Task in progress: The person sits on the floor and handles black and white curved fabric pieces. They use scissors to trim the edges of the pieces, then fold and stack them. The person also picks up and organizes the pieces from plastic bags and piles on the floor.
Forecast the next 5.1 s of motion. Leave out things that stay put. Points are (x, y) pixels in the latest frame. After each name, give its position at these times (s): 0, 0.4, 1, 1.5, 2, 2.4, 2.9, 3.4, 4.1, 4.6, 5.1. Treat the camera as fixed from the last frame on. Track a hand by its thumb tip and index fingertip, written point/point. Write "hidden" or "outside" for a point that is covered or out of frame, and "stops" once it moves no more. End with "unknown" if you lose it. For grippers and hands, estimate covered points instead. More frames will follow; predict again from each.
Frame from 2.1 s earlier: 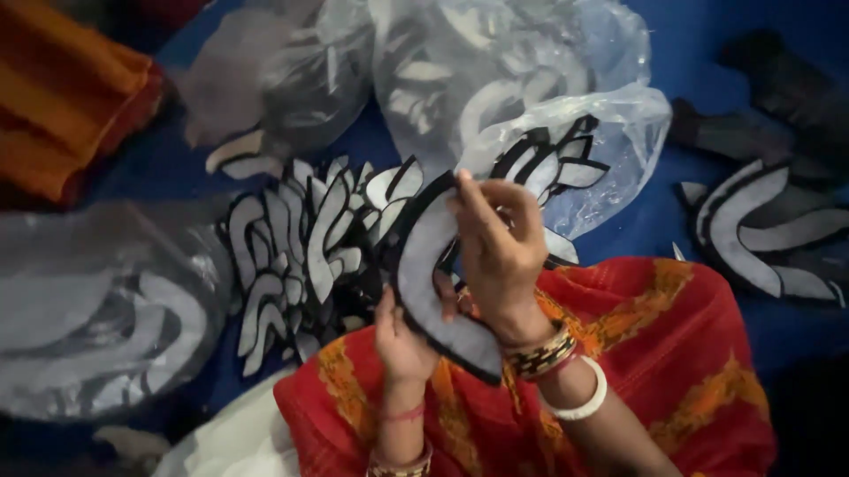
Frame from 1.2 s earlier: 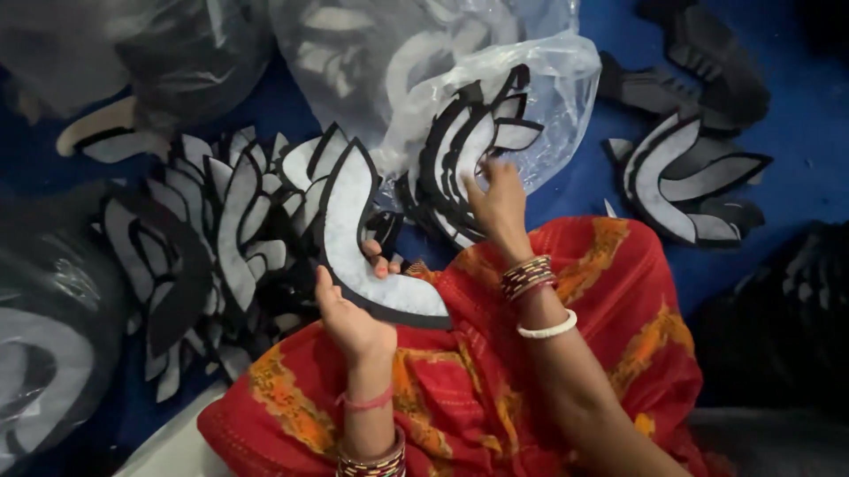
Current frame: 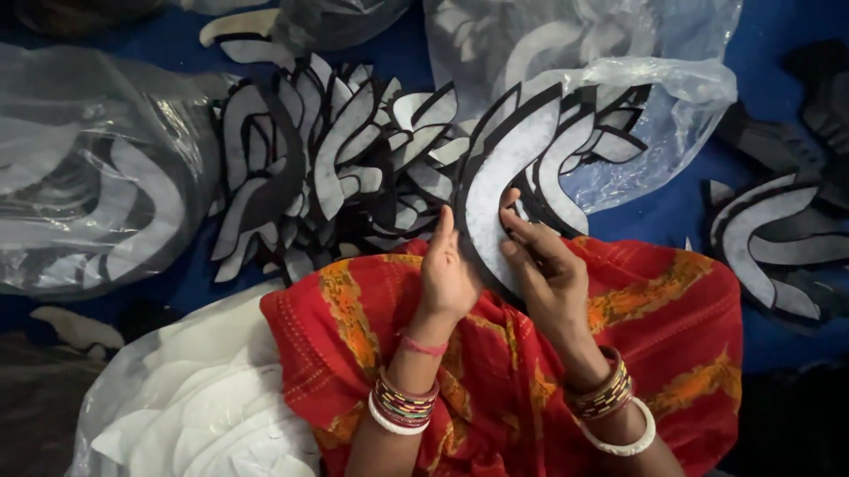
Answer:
curved black-edged white fabric piece: (486, 199) (484, 201) (486, 203) (408, 194) (412, 192) (416, 194) (424, 195) (419, 200) (405, 197) (474, 218) (487, 221)
left hand: (441, 211)/(490, 199) (447, 207)/(505, 185) (455, 213)/(505, 208) (380, 200)/(419, 175) (388, 202)/(418, 187) (389, 198)/(426, 180) (393, 201)/(442, 187) (394, 203)/(432, 192) (383, 207)/(415, 198) (438, 218)/(490, 228) (447, 218)/(494, 238)
right hand: (505, 247)/(504, 216) (506, 247)/(503, 218) (508, 250)/(506, 223) (483, 266)/(507, 235) (470, 298)/(500, 233) (474, 293)/(506, 231) (478, 287)/(503, 227) (477, 290)/(504, 228) (474, 310)/(496, 245) (559, 185)/(548, 173) (564, 193)/(599, 150)

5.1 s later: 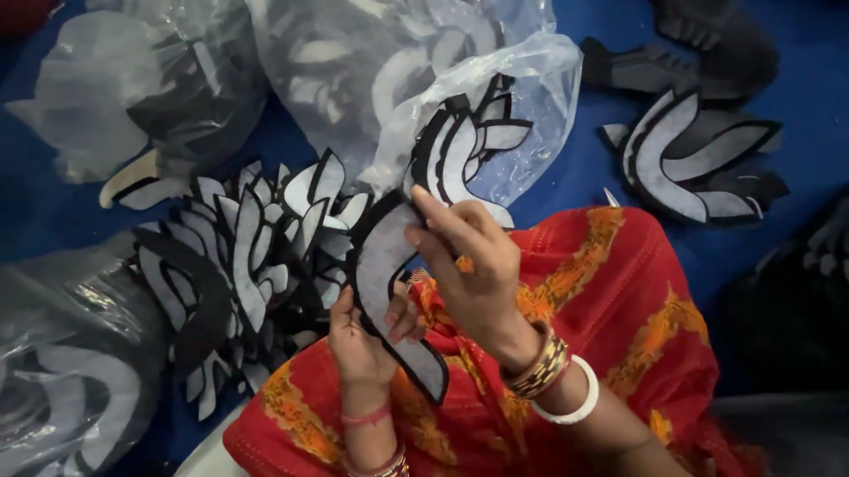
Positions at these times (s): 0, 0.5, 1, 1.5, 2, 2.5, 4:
curved black-edged white template piece: hidden hidden (368, 208) (416, 222) (354, 269) (356, 269) hidden
curved black-edged white fabric piece: (377, 278) (377, 285) outside (215, 290) stops
curved black-edged white fabric piece: (455, 162) (455, 162) (455, 162) (455, 162) (459, 180) (452, 226) (381, 263)
left hand: (346, 287)/(396, 287) (344, 288)/(387, 277) (353, 274)/(381, 250) (327, 299)/(358, 278) (329, 280)/(360, 256) (327, 283)/(365, 255) (356, 281)/(390, 253)
right hand: (413, 237)/(416, 192) (378, 233)/(369, 218) outside (151, 203)/(150, 160) (459, 212)/(476, 195) (474, 238)/(470, 224) (404, 297)/(397, 263)

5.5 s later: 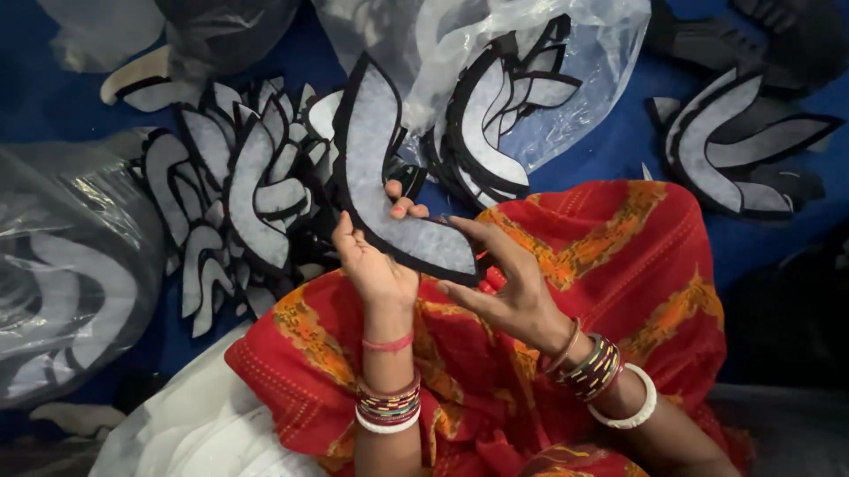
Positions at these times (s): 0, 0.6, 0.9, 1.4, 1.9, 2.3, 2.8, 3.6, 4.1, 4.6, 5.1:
curved black-edged white fabric piece: (367, 192) (366, 191) (380, 197) (376, 199) (359, 201) (351, 198) (379, 212) (394, 210) (413, 216) (445, 211) (456, 190)
left hand: (344, 211)/(374, 181) (340, 213)/(371, 182) (338, 215)/(378, 187) (337, 216)/(377, 191) (335, 215)/(366, 200) (340, 218)/(357, 213) (350, 214)/(379, 209) (365, 216)/(406, 190) (368, 221)/(433, 189) (406, 216)/(438, 178) (440, 229)/(437, 171)
right hand: (443, 287)/(452, 217) (441, 285)/(450, 213) (441, 287)/(447, 223) (439, 289)/(447, 226) (449, 302)/(448, 232) (444, 307)/(449, 242) (444, 187)/(439, 128) (461, 143)/(438, 65) (454, 139)/(460, 97) (456, 142)/(461, 102) (458, 144)/(460, 107)

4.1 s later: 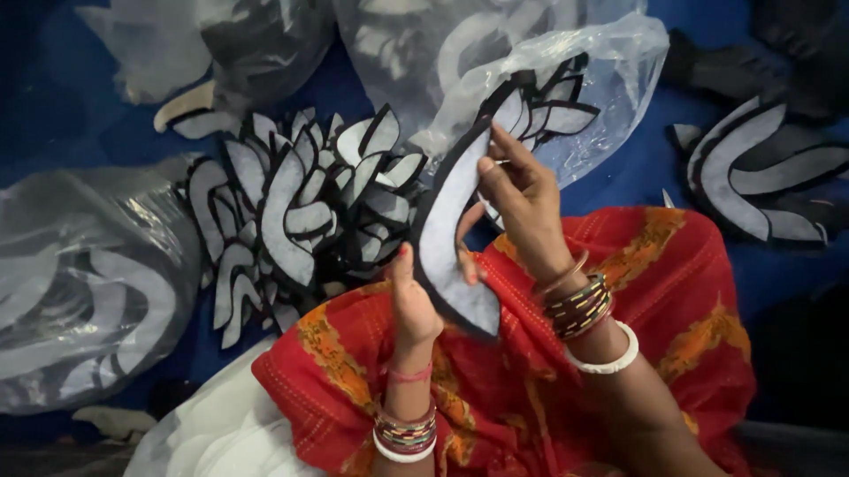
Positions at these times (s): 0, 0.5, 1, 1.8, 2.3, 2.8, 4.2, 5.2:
curved black-edged white fabric piece: (439, 236) (472, 231) (483, 212) (399, 193) (261, 101) (287, 210) stops
curved black-edged white fabric piece: (505, 113) (505, 113) (505, 113) (505, 113) (505, 113) (506, 154) (445, 208) (448, 205)
left hand: (401, 241)/(462, 212) (437, 238)/(468, 202) (469, 251)/(467, 196) (359, 233)/(353, 177) (384, 236)/(408, 206) (375, 239)/(370, 194) (411, 231)/(436, 177) (425, 235)/(447, 185)
right hand: (485, 166)/(491, 127) (485, 168)/(491, 131) (487, 169)/(489, 135) (433, 279)/(428, 214) (316, 233)/(322, 169) (497, 197)/(521, 171) (458, 285)/(459, 235) (460, 289)/(464, 239)

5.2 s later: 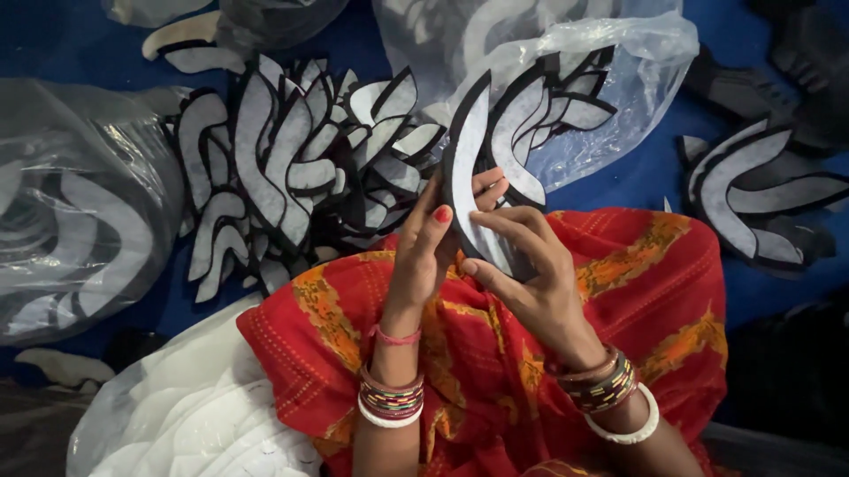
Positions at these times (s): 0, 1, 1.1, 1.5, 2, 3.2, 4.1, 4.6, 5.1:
curved black-edged white fabric piece: (464, 179) (394, 178) (395, 176) (386, 184) (370, 183) (408, 205) (408, 189) (235, 155) (235, 155)
curved black-edged white fabric piece: (504, 139) (504, 139) (504, 139) (504, 139) (504, 139) (504, 139) (504, 139) (504, 139) (523, 147)
left hand: (441, 206)/(466, 158) (362, 185)/(407, 149) (362, 183)/(404, 147) (359, 187)/(397, 146) (350, 195)/(384, 156) (375, 200)/(436, 188) (375, 196)/(422, 180) (389, 206)/(426, 181) (390, 202)/(431, 176)
right hand: (467, 268)/(478, 216) (464, 273)/(484, 208) (468, 270)/(488, 208) (469, 276)/(486, 215) (469, 292)/(481, 235) (510, 194)/(501, 156) (456, 135)/(468, 105) (487, 111)/(488, 89) (524, 178)/(532, 173)

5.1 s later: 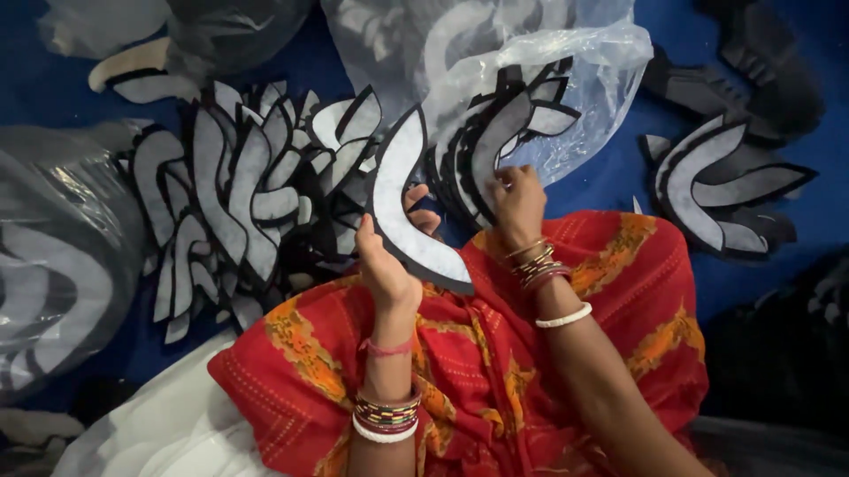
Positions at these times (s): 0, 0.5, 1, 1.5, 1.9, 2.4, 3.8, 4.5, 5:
curved black-edged white template piece: (391, 219) (409, 197) hidden hidden hidden hidden hidden hidden hidden
curved black-edged white fabric piece: (487, 152) (443, 186) (419, 207) (416, 206) (411, 193) (348, 188) (362, 194) (358, 205) (429, 212)
left hand: (363, 215)/(400, 187) (377, 208)/(423, 187) (400, 221)/(435, 202) (398, 218)/(438, 199) (395, 217)/(441, 200) (322, 216)/(358, 180) (333, 218)/(365, 177) (330, 223)/(367, 196) (373, 232)/(434, 225)
right hand: (491, 182)/(497, 176) (473, 211)/(474, 190) (448, 232)/(452, 203) (446, 235)/(446, 208) (437, 236)/(442, 208) (439, 288)/(447, 234) (435, 305)/(449, 240) (438, 309)/(452, 242) (498, 139)/(485, 118)

